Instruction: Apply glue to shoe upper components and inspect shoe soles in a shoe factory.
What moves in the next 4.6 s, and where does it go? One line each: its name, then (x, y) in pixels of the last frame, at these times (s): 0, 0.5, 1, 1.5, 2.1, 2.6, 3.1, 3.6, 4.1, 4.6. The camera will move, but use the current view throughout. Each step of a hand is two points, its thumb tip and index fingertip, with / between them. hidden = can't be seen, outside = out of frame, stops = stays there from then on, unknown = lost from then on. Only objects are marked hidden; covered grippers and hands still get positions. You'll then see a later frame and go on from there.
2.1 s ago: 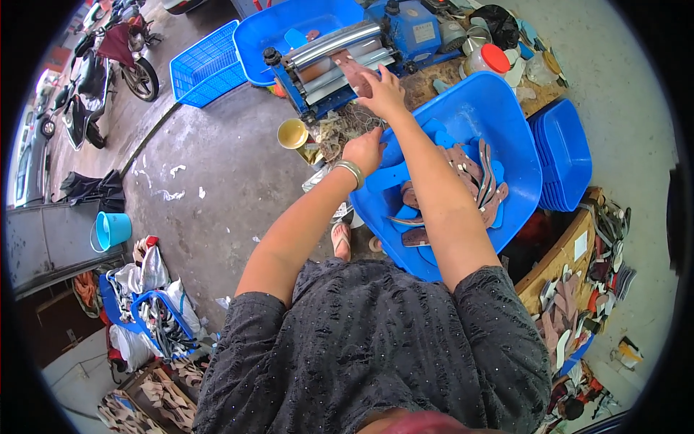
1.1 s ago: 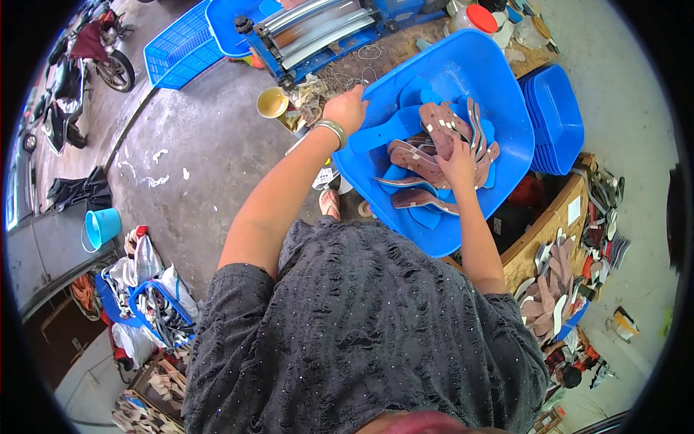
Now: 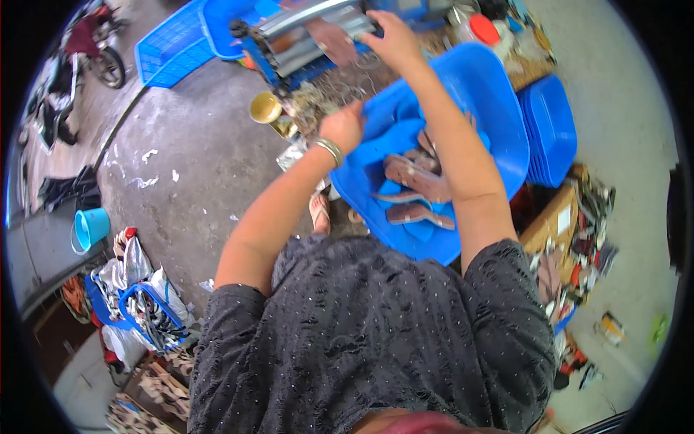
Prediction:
brown and blue shoe sole: hidden (443, 143) (447, 138) (342, 40) (326, 30) hidden hidden hidden hidden hidden
brown and blue shoe sole: hidden hidden hidden hidden (450, 148) (446, 145) (458, 73) (338, 42) (325, 28) hidden
right hand: (361, 34)/(370, 12) (441, 190)/(441, 162) (450, 173)/(475, 143) (348, 67)/(365, 36) (429, 89)/(432, 71) (443, 170)/(463, 155) (455, 108)/(480, 89) (334, 52)/(351, 34) (433, 116)/(438, 108) (444, 172)/(461, 151)

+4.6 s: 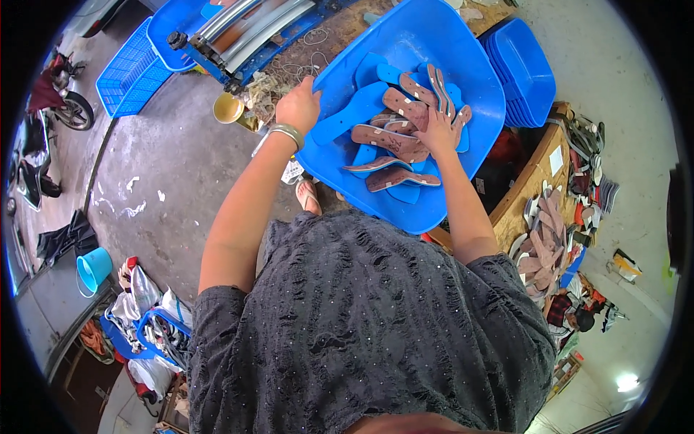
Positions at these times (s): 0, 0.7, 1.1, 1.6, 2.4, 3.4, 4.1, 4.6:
brown and blue shoe sole: (411, 111) (288, 25) (269, 22) (256, 10) hidden hidden hidden hidden
brown and blue shoe sole: (461, 119) (461, 119) (461, 119) (451, 137) (395, 10) (271, 9) (271, 9) hidden
brown and blue shoe sole: hidden hidden hidden (444, 99) hidden (438, 86) (298, 18) (271, 15)
right hand: (417, 132)/(430, 108) (287, 36)/(303, 17) (271, 34)/(289, 6) (456, 110)/(471, 109) (397, 59)/(416, 24) (420, 88)/(440, 73) (317, 38)/(322, 9) (272, 36)/(289, 0)

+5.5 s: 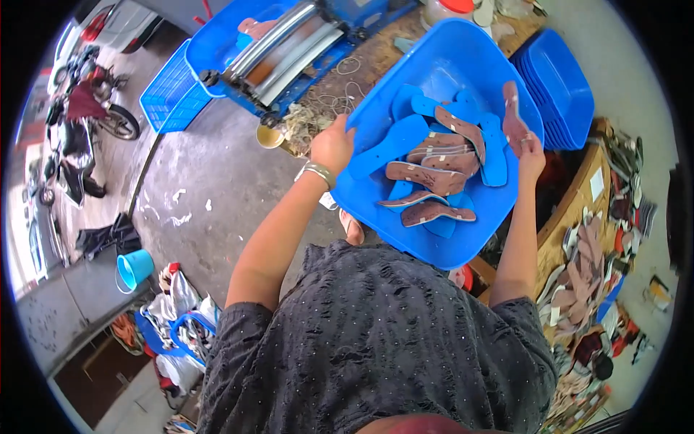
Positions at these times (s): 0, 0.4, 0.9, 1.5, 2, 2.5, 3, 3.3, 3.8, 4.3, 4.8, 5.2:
brown and blue shoe sole: (516, 119) (329, 56) (299, 61) (267, 32) hidden hidden hidden hidden hidden hidden hidden hidden
brown and blue shoe sole: (463, 129) (463, 129) (463, 129) (463, 132) (321, 49) (293, 62) (273, 51) hidden hidden hidden hidden hidden
brown and blue shoe sole: (426, 177) (426, 177) (426, 177) (426, 177) (426, 177) (426, 177) (424, 177) (430, 161) (320, 69) (247, 41) stops
brown and blue shoe sole: (450, 163) (450, 163) (450, 163) (450, 163) (450, 163) (450, 163) (450, 163) (450, 163) (450, 163) (450, 163) (447, 164) (410, 75)
right hand: (520, 139)/(521, 130) (357, 51)/(350, 44) (329, 61)/(331, 45) (474, 154)/(477, 127) (342, 70)/(353, 37) (293, 66)/(305, 38) (452, 180)/(451, 157) (471, 168)/(467, 158) (329, 61)/(322, 54) (375, 45)/(370, 33) (469, 174)/(467, 150) (422, 115)/(435, 72)

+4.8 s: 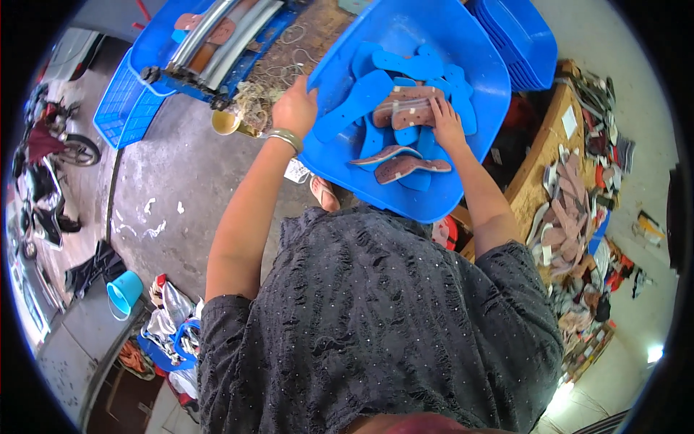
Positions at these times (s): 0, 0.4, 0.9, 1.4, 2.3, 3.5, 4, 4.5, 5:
large blue plastic tub: (404, 106) (400, 99) (407, 95) (412, 96) (400, 97) (407, 102) (397, 97) (399, 93) (402, 98)
brown and blue shoe sole: (415, 116) (362, 25) (246, 41) (229, 30) (229, 30) hidden hidden hidden hidden
brown and blue shoe sole: hidden hidden hidden hidden (298, 3) (217, 27) (217, 27) hidden hidden
brown and blue shoe sole: (355, 105) (355, 105) (355, 105) (355, 105) (355, 105) (354, 108) (372, 19) (264, 32) (231, 26)
left hand: (316, 91)/(307, 82) (320, 92)/(312, 84) (325, 97)/(321, 87) (322, 89)/(315, 79) (326, 91)/(318, 85) stops
right hand: (439, 124)/(434, 100) (382, 65)/(391, 20) (248, 58)/(258, 33) (415, 26)/(413, 4) outside (374, 111)/(364, 90) (403, 41)/(397, 24) (261, 23)/(263, 20) (381, 5)/outside

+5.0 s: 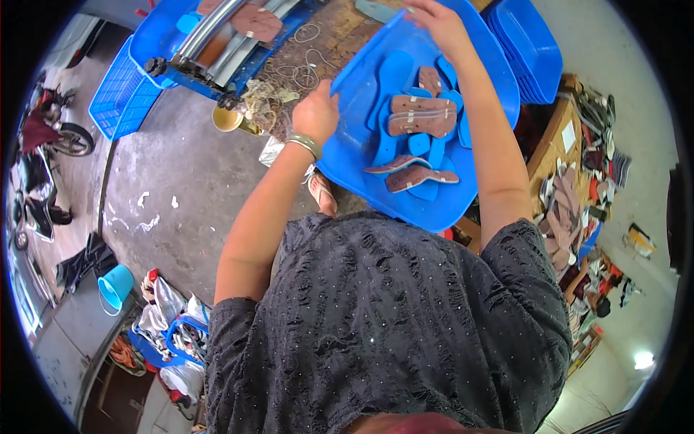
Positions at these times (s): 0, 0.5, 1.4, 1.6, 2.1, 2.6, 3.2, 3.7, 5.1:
brown and blue shoe sole: (422, 124) (417, 123) (345, 42) (326, 61) (293, 67) (309, 75) (286, 35) (249, 26) hidden
brown and blue shoe sole: hidden hidden (411, 123) (411, 123) (411, 123) (411, 123) (411, 123) (411, 123) (272, 38)
right hand: (408, 15)/(403, 5) (440, 125)/(435, 102) (382, 44)/(378, 37) (361, 56)/(357, 47) (296, 53)/(298, 43) (291, 45)/(306, 57) (305, 31)/(296, 23) (408, 19)/(404, 5) (269, 25)/(271, 23)

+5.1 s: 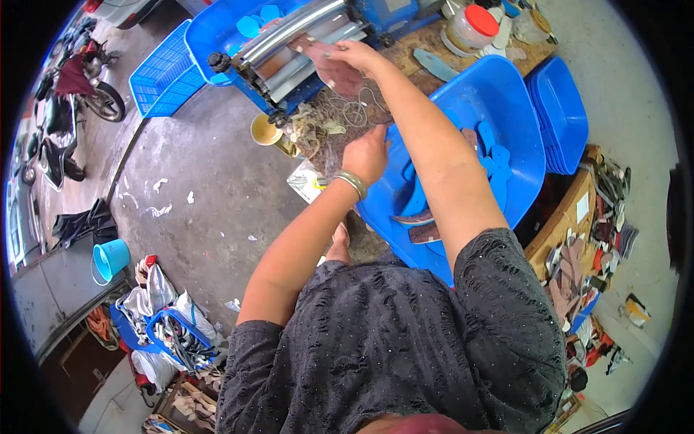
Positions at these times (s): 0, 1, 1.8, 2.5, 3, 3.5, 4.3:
brown and blue shoe sole: (331, 66) (262, 17) hidden hidden hidden hidden hidden
brown and blue shoe sole: hidden (510, 115) (334, 56) (305, 29) hidden hidden hidden
brown and blue shoe sole: hidden (458, 171) (458, 167) (458, 165) (464, 162) (339, 62) (283, 21)
right hand: (328, 52)/(330, 50) (528, 141)/(528, 107) (351, 70)/(352, 57) (477, 169)/(476, 155) (480, 176)/(480, 166) (342, 53)/(340, 50) (449, 175)/(443, 153)

